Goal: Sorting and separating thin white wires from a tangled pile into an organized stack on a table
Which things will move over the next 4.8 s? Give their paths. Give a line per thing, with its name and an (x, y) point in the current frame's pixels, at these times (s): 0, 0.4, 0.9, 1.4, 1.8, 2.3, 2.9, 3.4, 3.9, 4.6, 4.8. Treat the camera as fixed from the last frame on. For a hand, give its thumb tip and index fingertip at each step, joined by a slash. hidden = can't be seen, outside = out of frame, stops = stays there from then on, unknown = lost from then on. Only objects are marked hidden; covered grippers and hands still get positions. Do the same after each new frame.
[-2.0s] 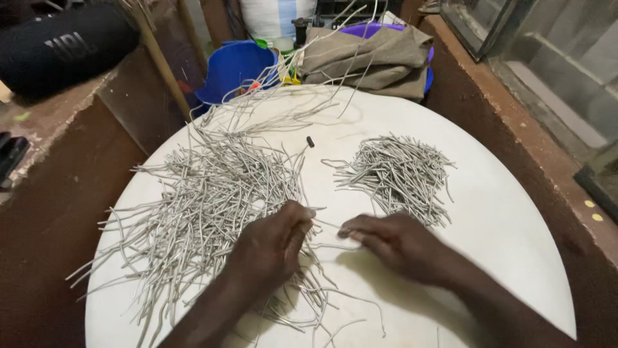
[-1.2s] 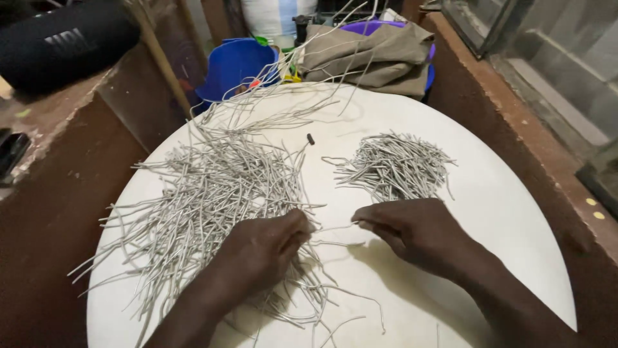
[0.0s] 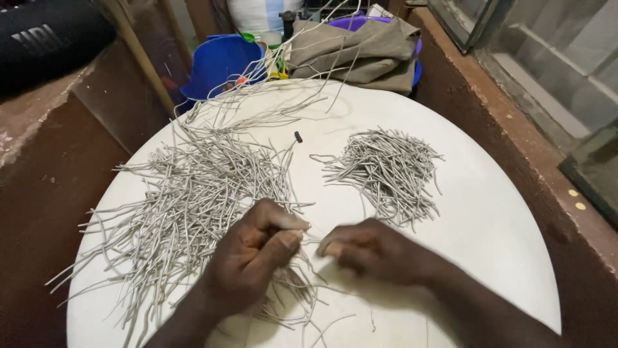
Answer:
thin white wire: (313, 243) (313, 203) (328, 226) (332, 232) (323, 246) (326, 226) (316, 226) (330, 231) (318, 214) (317, 220) (324, 225)
left hand: (295, 240)/(300, 238) (268, 207)/(268, 202) (309, 237)/(317, 228) (322, 249)/(323, 259) (314, 258)/(321, 265) (309, 235)/(308, 242) (293, 220)/(295, 219) (325, 234)/(326, 228) (306, 223)/(305, 221) (304, 226)/(307, 236) (308, 237)/(305, 246)
right hand: (323, 269)/(317, 268) (361, 210)/(346, 208) (348, 229)/(341, 238) (354, 218)/(343, 241) (331, 238)/(314, 288) (345, 221)/(341, 244) (334, 240)/(330, 247) (315, 246)/(314, 244) (335, 234)/(337, 237) (331, 233)/(323, 231) (346, 222)/(336, 218)

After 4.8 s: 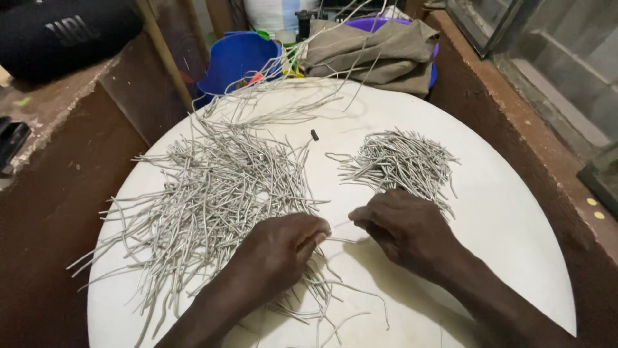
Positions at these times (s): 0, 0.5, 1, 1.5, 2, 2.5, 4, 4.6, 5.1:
thin white wire: (340, 224) (339, 227) (333, 215) (338, 219) (363, 219) (407, 175) hidden hidden hidden
thin white wire: (340, 241) (340, 241) (340, 241) (340, 241) (340, 241) (340, 241) (340, 225) (348, 226) (339, 221)
left hand: (324, 235)/(320, 244) (313, 238)/(317, 242) (306, 231)/(309, 232) (326, 220)/(333, 222) (327, 221)/(338, 207) (274, 189)/(287, 181) (317, 232)/(310, 222) (316, 234)/(324, 233) (316, 217)/(318, 214)
right hand: (362, 222)/(352, 218) (359, 233)/(354, 221) (359, 229)/(347, 207) (340, 234)/(332, 233) (373, 218)/(364, 221) (412, 169)/(420, 174) (379, 226)/(366, 219) (373, 229)/(369, 226) (365, 220)/(358, 242)

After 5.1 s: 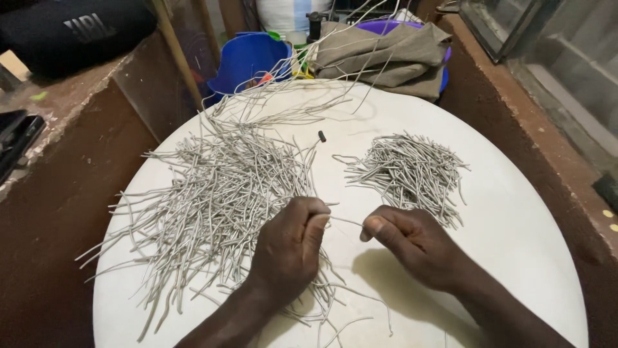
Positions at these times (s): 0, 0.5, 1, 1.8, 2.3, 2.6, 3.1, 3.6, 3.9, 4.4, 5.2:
thin white wire: (346, 220) (353, 231) (349, 237) (352, 227) (343, 242) (352, 225) (358, 225) (356, 222) (359, 249) (353, 238) (343, 215)
left hand: (322, 216)/(324, 214) (325, 247)/(315, 249) (340, 240)/(342, 240) (331, 238)/(325, 237) (334, 242)/(336, 247) (329, 235)/(323, 235) (317, 246)/(327, 252) (333, 235)/(324, 243) (348, 257)/(349, 257) (343, 245)/(341, 244) (306, 221)/(302, 223)
right hand: (372, 222)/(364, 243) (375, 228)/(385, 236) (355, 245)/(359, 259) (374, 221)/(373, 224) (343, 270)/(349, 276) (371, 219)/(377, 231) (380, 216)/(384, 218) (378, 213)/(392, 226) (343, 263)/(365, 270) (332, 256)/(358, 271) (365, 217)/(374, 223)

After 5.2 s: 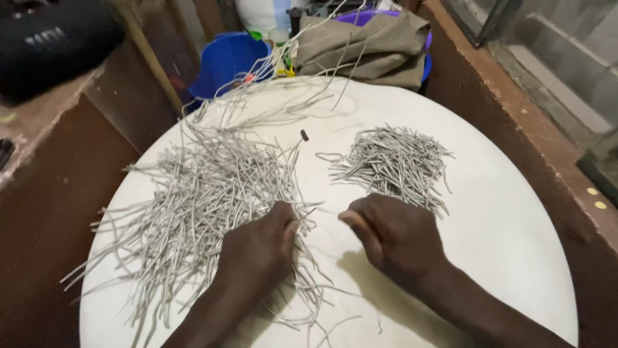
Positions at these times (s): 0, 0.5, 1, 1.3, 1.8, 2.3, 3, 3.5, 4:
thin white wire: (323, 210) (326, 216) (320, 215) (331, 216) (340, 226) (334, 252) (323, 208) (325, 212) (322, 214)
left hand: (289, 217)/(285, 220) (313, 227)/(309, 238) (304, 217)/(308, 205) (310, 225)/(312, 222) (317, 239)/(327, 236) (324, 257)/(337, 263) (305, 218)/(306, 215) (296, 232)/(298, 229) (312, 223)/(315, 217)
right hand: (345, 210)/(355, 214) (346, 214)/(349, 218) (341, 220)/(332, 236) (351, 214)/(354, 215) (363, 223)/(351, 214) (338, 247)/(335, 262) (343, 216)/(342, 225) (357, 212)/(349, 206) (330, 239)/(338, 251)

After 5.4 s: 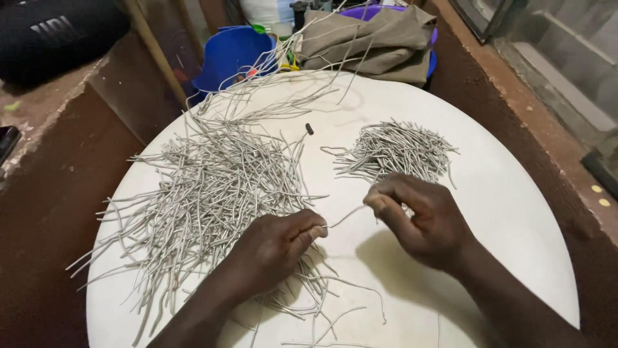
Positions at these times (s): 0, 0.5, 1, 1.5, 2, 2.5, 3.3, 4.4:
thin white wire: (346, 217) (342, 242) (347, 216) (324, 219) (334, 204) (342, 200) (320, 217) (332, 228)
left hand: (320, 232)/(318, 242) (336, 248)/(345, 257) (325, 228)/(329, 239) (312, 211)/(317, 219) (312, 216)/(315, 216) (317, 219)/(319, 220) (316, 221)/(317, 231) (343, 233)/(343, 230)
right hand: (373, 201)/(371, 207) (332, 243)/(349, 260) (374, 200)/(371, 215) (332, 251)/(330, 255) (354, 209)/(356, 220) (366, 197)/(372, 198) (406, 173)/(412, 178) (333, 244)/(337, 243)

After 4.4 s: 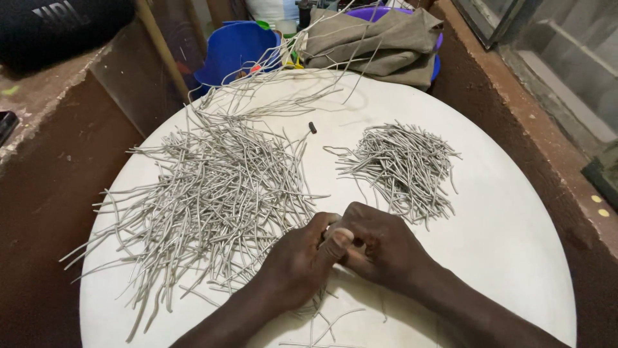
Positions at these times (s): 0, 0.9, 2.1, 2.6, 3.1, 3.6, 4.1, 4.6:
thin white wire: (333, 229) (406, 164) hidden hidden hidden hidden hidden hidden
thin white wire: hidden hidden (317, 179) (318, 180) (341, 218) (326, 208) (316, 207) (330, 214)
left hand: (345, 234)/(344, 231) (303, 219)/(310, 182) (294, 227)/(300, 215) (295, 221)/(304, 206) (317, 224)/(320, 221) (311, 217)/(314, 211) (302, 205)/(310, 198) (317, 227)/(325, 223)
right hand: (333, 244)/(338, 244) (404, 166)/(412, 152) (331, 201)/(337, 201) (334, 197)/(343, 203) (365, 218)/(368, 227) (341, 206)/(334, 219) (324, 221)/(312, 231) (347, 226)/(333, 223)

